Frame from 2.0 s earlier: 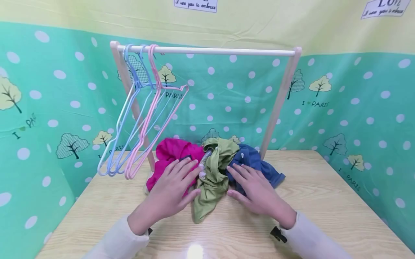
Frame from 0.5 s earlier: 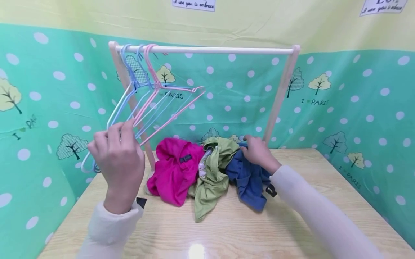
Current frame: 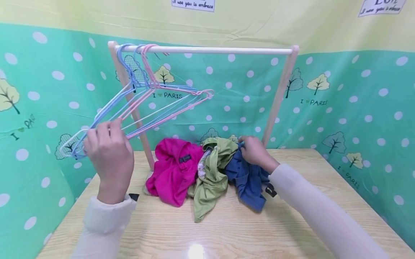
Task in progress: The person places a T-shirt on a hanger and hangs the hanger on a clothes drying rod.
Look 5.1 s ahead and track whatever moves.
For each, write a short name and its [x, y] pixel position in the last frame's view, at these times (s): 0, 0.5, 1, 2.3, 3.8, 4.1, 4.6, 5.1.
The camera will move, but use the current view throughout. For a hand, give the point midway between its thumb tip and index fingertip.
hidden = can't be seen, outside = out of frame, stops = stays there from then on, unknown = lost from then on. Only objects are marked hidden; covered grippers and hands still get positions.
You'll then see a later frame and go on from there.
dark blue T-shirt: [248, 178] [248, 179] [247, 178] [245, 168] [243, 167] [243, 166] stops
pink wire hanger: [158, 106] [157, 106] [163, 108] [184, 107] [192, 129] [194, 128] [200, 128] [207, 128]
left hand: [112, 122] [104, 121] [124, 127] [139, 133] [144, 146] [142, 146] [151, 148] [165, 150]
right hand: [238, 144] [239, 144] [240, 148] [241, 126] [244, 130] [243, 123] [245, 122] [241, 117]

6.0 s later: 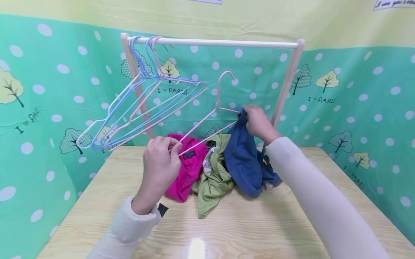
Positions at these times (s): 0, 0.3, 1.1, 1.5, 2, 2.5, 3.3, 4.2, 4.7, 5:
dark blue T-shirt: [246, 158] [246, 159] [244, 152] [244, 152] [242, 154] [239, 154] [241, 155] [242, 153] [231, 146] [225, 145]
pink wire hanger: [216, 121] [215, 121] [215, 118] [215, 118] [219, 121] [222, 121] [221, 123] [226, 119] [234, 113] [237, 111]
left hand: [176, 147] [175, 146] [176, 144] [176, 145] [179, 145] [184, 143] [220, 153] [221, 159] [198, 145] [188, 139]
right hand: [244, 111] [237, 115] [223, 102] [234, 110] [225, 111] [224, 109] [227, 111] [232, 107] [240, 105] [244, 104]

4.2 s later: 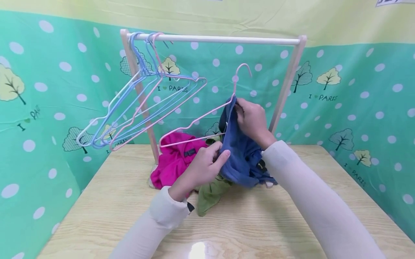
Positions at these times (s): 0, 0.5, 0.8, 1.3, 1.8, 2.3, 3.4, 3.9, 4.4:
dark blue T-shirt: [243, 151] [232, 144] [226, 143] [212, 142] [210, 144] [209, 148] [208, 141] [199, 137] [202, 143]
pink wire hanger: [227, 117] [235, 111] [239, 109] [240, 109] [237, 111] [233, 112] [236, 105] [239, 105] [234, 107]
left hand: [222, 157] [199, 143] [188, 137] [165, 127] [158, 120] [169, 137] [159, 139] [139, 115] [151, 123]
right hand: [233, 105] [241, 103] [245, 102] [246, 101] [242, 104] [235, 103] [242, 97] [244, 97] [238, 99]

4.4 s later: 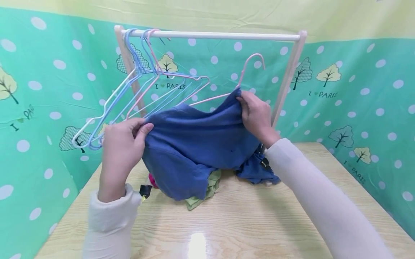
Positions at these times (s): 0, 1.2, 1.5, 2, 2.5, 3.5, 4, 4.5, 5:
dark blue T-shirt: [201, 142] [205, 149] [205, 149] [205, 150] [204, 150] [206, 146] [203, 144] [203, 139] [200, 135]
pink wire hanger: [233, 106] [226, 112] [224, 113] [220, 114] [214, 117] [207, 115] [203, 113] [197, 107] [192, 103]
left hand: [148, 122] [163, 123] [163, 124] [164, 128] [168, 125] [160, 121] [154, 119] [147, 116] [140, 115]
right hand: [237, 97] [229, 101] [227, 102] [223, 104] [216, 107] [237, 106] [254, 108] [259, 118] [252, 131]

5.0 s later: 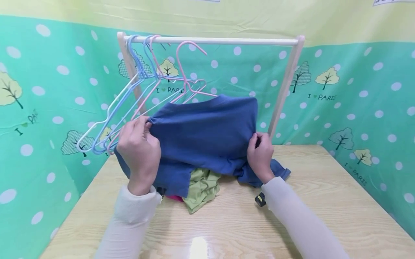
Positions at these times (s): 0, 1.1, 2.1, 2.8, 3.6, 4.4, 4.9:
dark blue T-shirt: [201, 138] [204, 141] [203, 143] [206, 144] [205, 141] [207, 145] [203, 147]
pink wire hanger: [193, 106] [196, 108] [198, 108] [207, 110] [215, 103] [218, 107] [219, 111]
left hand: [142, 119] [150, 119] [152, 121] [161, 120] [144, 123] stops
right hand: [253, 134] [254, 105] [246, 103] [241, 103] [249, 100] [239, 97] [214, 99]

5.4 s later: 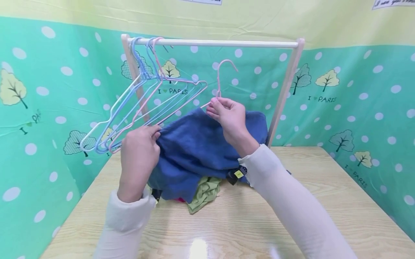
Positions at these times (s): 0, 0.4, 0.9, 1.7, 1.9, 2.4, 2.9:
dark blue T-shirt: [201, 151] [204, 150] [208, 141] [245, 143] [252, 144] [269, 140] hidden
pink wire hanger: [219, 115] [224, 110] [231, 90] [260, 85] [269, 85] [285, 82] hidden
left hand: [155, 130] [164, 135] [158, 127] [128, 125] stops
right hand: [209, 98] [211, 94] [219, 74] [253, 61] [264, 65] [285, 70] unknown

